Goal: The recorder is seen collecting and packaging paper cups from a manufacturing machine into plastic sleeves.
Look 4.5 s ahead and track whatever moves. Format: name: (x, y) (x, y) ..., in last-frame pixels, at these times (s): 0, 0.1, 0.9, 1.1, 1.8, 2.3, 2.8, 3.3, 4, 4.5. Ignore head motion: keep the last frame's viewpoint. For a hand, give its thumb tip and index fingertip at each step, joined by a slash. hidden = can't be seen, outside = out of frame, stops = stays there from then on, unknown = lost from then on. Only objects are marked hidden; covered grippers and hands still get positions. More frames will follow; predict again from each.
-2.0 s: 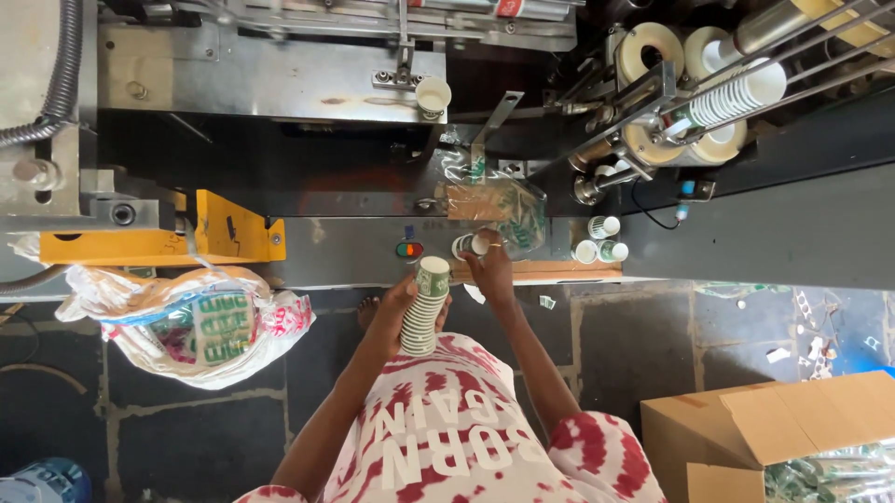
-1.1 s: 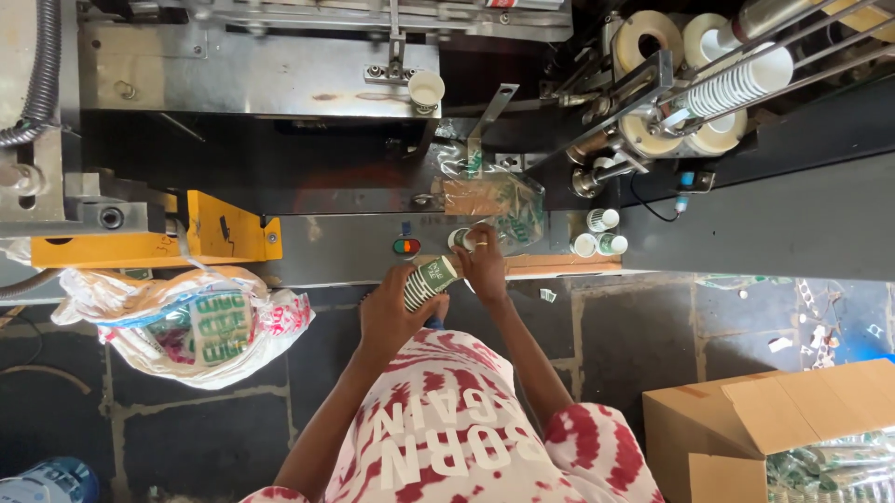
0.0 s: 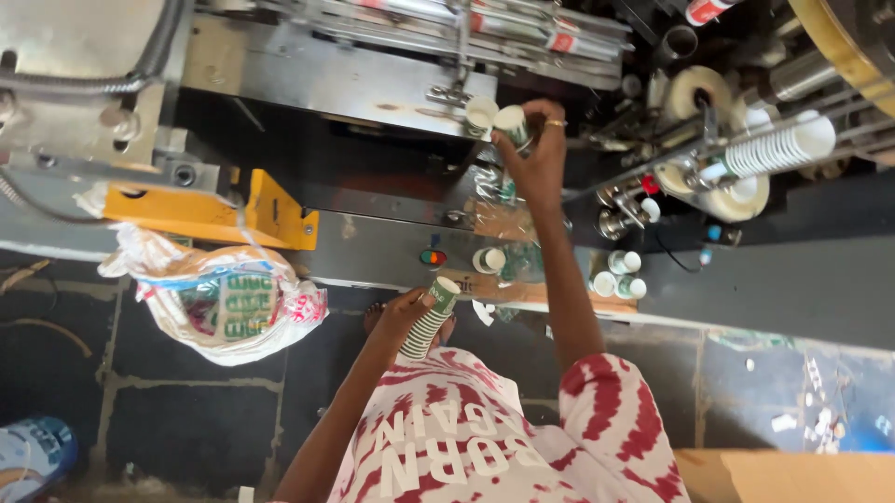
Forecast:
stack of green printed paper cups: (429, 319) (422, 318) (410, 311) (408, 313) (404, 310) (409, 309) (402, 308) (386, 313) (390, 305) (458, 256)
single paper cup: (481, 116) (486, 115) (504, 151) (498, 208) (491, 241) stops
crumpled green cup blank: hidden hidden (442, 15) (442, 15) (442, 15) (442, 15) (442, 15) outside hidden hidden
left hand: (432, 296)/(444, 304) (428, 296)/(438, 300) (417, 295)/(424, 292) (417, 296)/(421, 292) (407, 294)/(410, 291) (412, 293)/(414, 291) (406, 292)/(408, 290) (392, 297)/(395, 296) (393, 293)/(394, 288) (462, 233)/(467, 246)
right hand: (498, 135)/(526, 108) (491, 118)/(506, 97) (493, 151)/(500, 142) (457, 207)/(460, 208) (435, 290)/(441, 272) (436, 291)/(439, 284) (473, 195)/(472, 191) (503, 26)/(515, 16) (418, 302)/(410, 282) (528, 246)/(535, 233)

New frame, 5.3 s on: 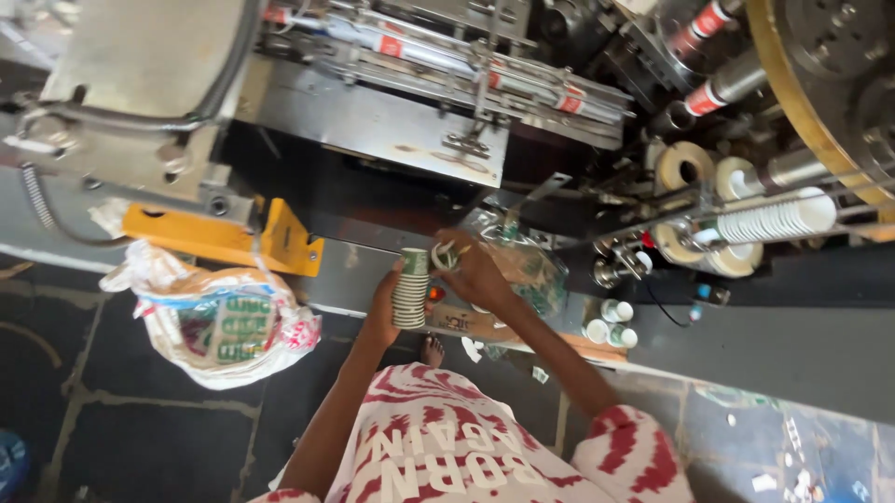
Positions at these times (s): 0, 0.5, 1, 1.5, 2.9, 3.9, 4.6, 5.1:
stack of green printed paper cups: (411, 289) (372, 303) (462, 318) (503, 320) (351, 261) (351, 261) (379, 267) (372, 268)
stack of white-rimmed paper cups: (772, 218) (772, 218) (772, 218) (772, 218) (799, 197) (485, 370) (422, 276) hidden
short stack of paper cups: (492, 297) (492, 297) (492, 297) (514, 312) hidden hidden hidden hidden
left hand: (395, 267)/(419, 271) (362, 284)/(382, 280) (447, 304)/(454, 302) (515, 327)/(523, 305) (383, 317)/(380, 292) (474, 411)/(481, 367) (389, 285)/(400, 256) (431, 291)/(441, 268)
right hand: (434, 272)/(443, 235) (440, 296)/(452, 249) (429, 345)/(480, 297) (481, 322)/(490, 303) (729, 212)/(772, 189) (522, 358)/(516, 347) (437, 285)/(435, 290) (448, 293)/(447, 297)

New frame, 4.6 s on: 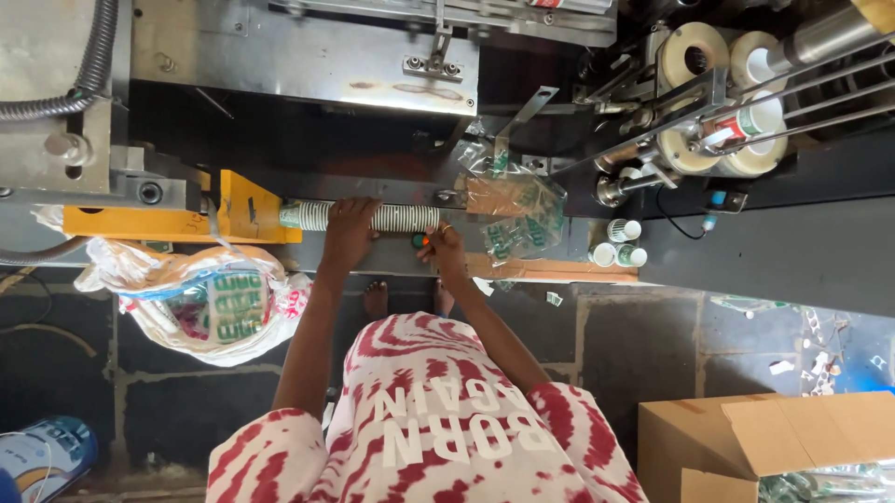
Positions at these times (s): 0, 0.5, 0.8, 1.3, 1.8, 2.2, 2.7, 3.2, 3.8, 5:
clear plastic sleeve with green print: (515, 210) (515, 210) (515, 210) (515, 210) (515, 210) (515, 210) (506, 232) (620, 258) (543, 255) (477, 273)
left hand: (376, 234)/(381, 201) (423, 232)/(428, 206) (421, 240)/(423, 206) (421, 241)/(425, 207) (419, 244)/(418, 224) (420, 268)/(420, 256) (477, 287)/(477, 248) (471, 261)/(460, 254) (472, 258)/(462, 266) (452, 260)/(457, 258)
right hand: (427, 225)/(426, 230) (440, 232)/(440, 236) (469, 228)/(469, 230) outside unknown

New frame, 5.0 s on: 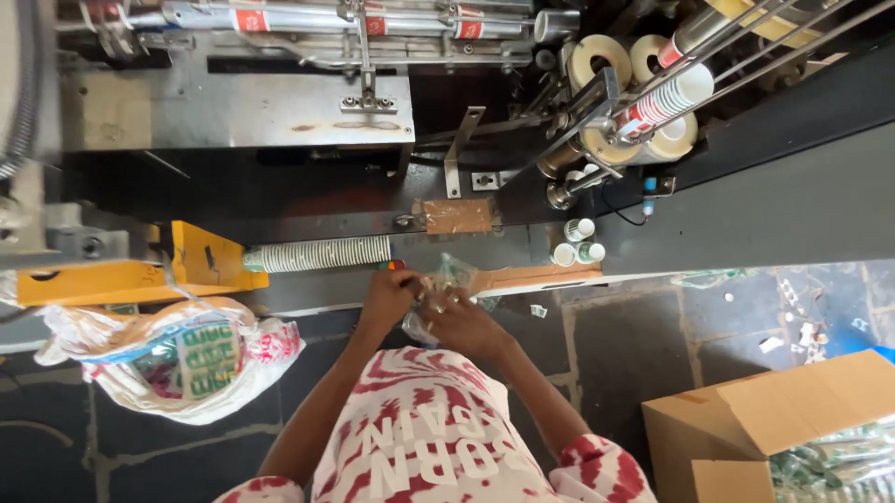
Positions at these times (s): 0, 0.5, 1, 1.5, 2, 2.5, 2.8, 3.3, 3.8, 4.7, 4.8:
stack of green printed paper cups: (317, 254) (317, 254) (317, 254) (317, 254) (317, 254) (317, 254) (315, 253) (339, 275) (397, 302) (362, 337) (366, 337)
clear plastic sleeve with green print: (441, 289) (439, 326) (435, 340) (431, 336) (407, 332) (380, 327) (349, 324) (309, 310) (352, 282) (344, 327) (370, 335)
left hand: (416, 280)/(421, 278) (420, 298)/(424, 302) (435, 317)/(435, 325) (423, 330)/(426, 330) (422, 416)/(425, 419) (380, 356)/(386, 352) (326, 319)/(331, 313) (281, 263)/(275, 240) (335, 274)/(346, 238) (383, 366)/(385, 324) (399, 362)/(392, 318)
right hand: (429, 338)/(427, 313) (455, 317)/(445, 314) (445, 317)/(446, 319) (435, 333)/(438, 329) (506, 468)/(490, 451) (411, 397)/(427, 381) (376, 274)/(374, 249) (372, 295)/(376, 275) (389, 282)/(385, 249) (413, 366)/(400, 329) (407, 342)/(405, 321)

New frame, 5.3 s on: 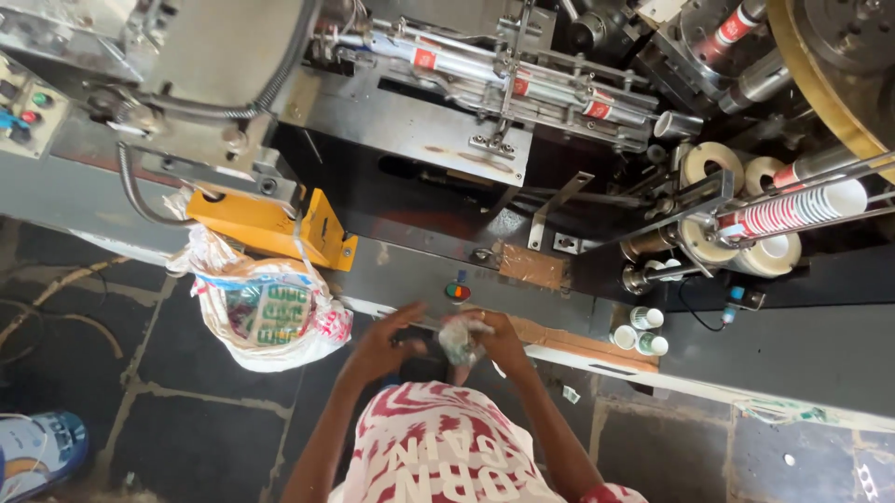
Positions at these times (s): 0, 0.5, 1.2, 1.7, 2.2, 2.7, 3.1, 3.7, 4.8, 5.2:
stack of green printed paper cups: (459, 342) (446, 333) (382, 376) (381, 379) (448, 391) (527, 404) (496, 356) (474, 358) (460, 347) (449, 366)
clear plastic sleeve with green print: (459, 340) (469, 316) (469, 322) (467, 327) (473, 337) (525, 400) (493, 345) (473, 351) (454, 342) (442, 363)
left hand: (419, 347)/(421, 305) (450, 336)/(449, 315) (466, 345)/(459, 333) (458, 338)/(455, 332) (466, 332)/(470, 324) (476, 348)/(490, 343) (478, 340)/(485, 333) (465, 339)/(476, 327) (444, 349)/(446, 339) (438, 366)/(441, 363)
right hand: (463, 334)/(451, 321) (522, 302)/(514, 300) (475, 349)/(474, 309) (476, 347)/(474, 343) (489, 343)/(486, 357) (494, 329)/(489, 329) (497, 320)/(496, 316) (485, 331)/(483, 326) (457, 347)/(467, 340) (446, 361)/(458, 356)

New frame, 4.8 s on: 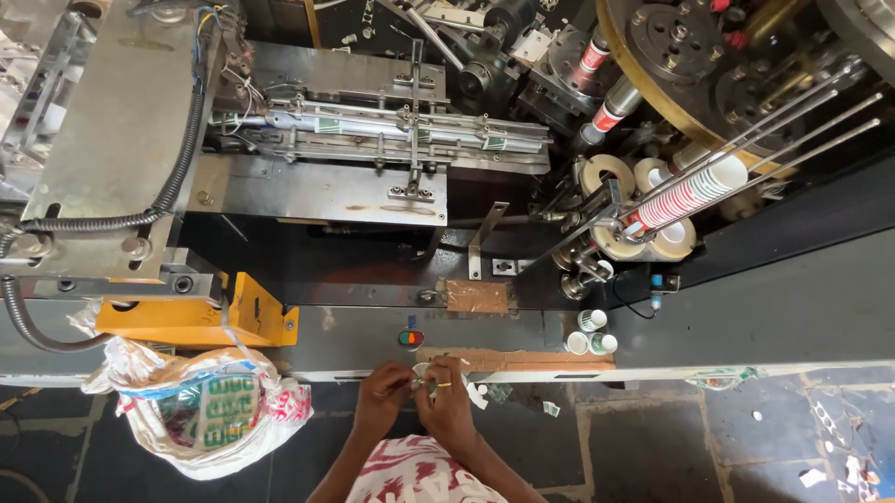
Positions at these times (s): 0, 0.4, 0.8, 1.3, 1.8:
stack of green printed paper cups: (422, 383) (414, 404) (415, 397) (410, 405) (462, 405)
clear plastic sleeve with green print: (422, 379) (414, 403) (415, 396) (455, 396) (477, 385)
left hand: (416, 388)/(415, 378) (412, 406)/(414, 403) (408, 381)/(409, 387) (459, 385)/(463, 383) (473, 386)/(475, 397)
right hand: (425, 383)/(432, 373) (416, 399)/(426, 392) (415, 400)/(415, 383) (474, 376)/(478, 385) (517, 357)/(528, 337)

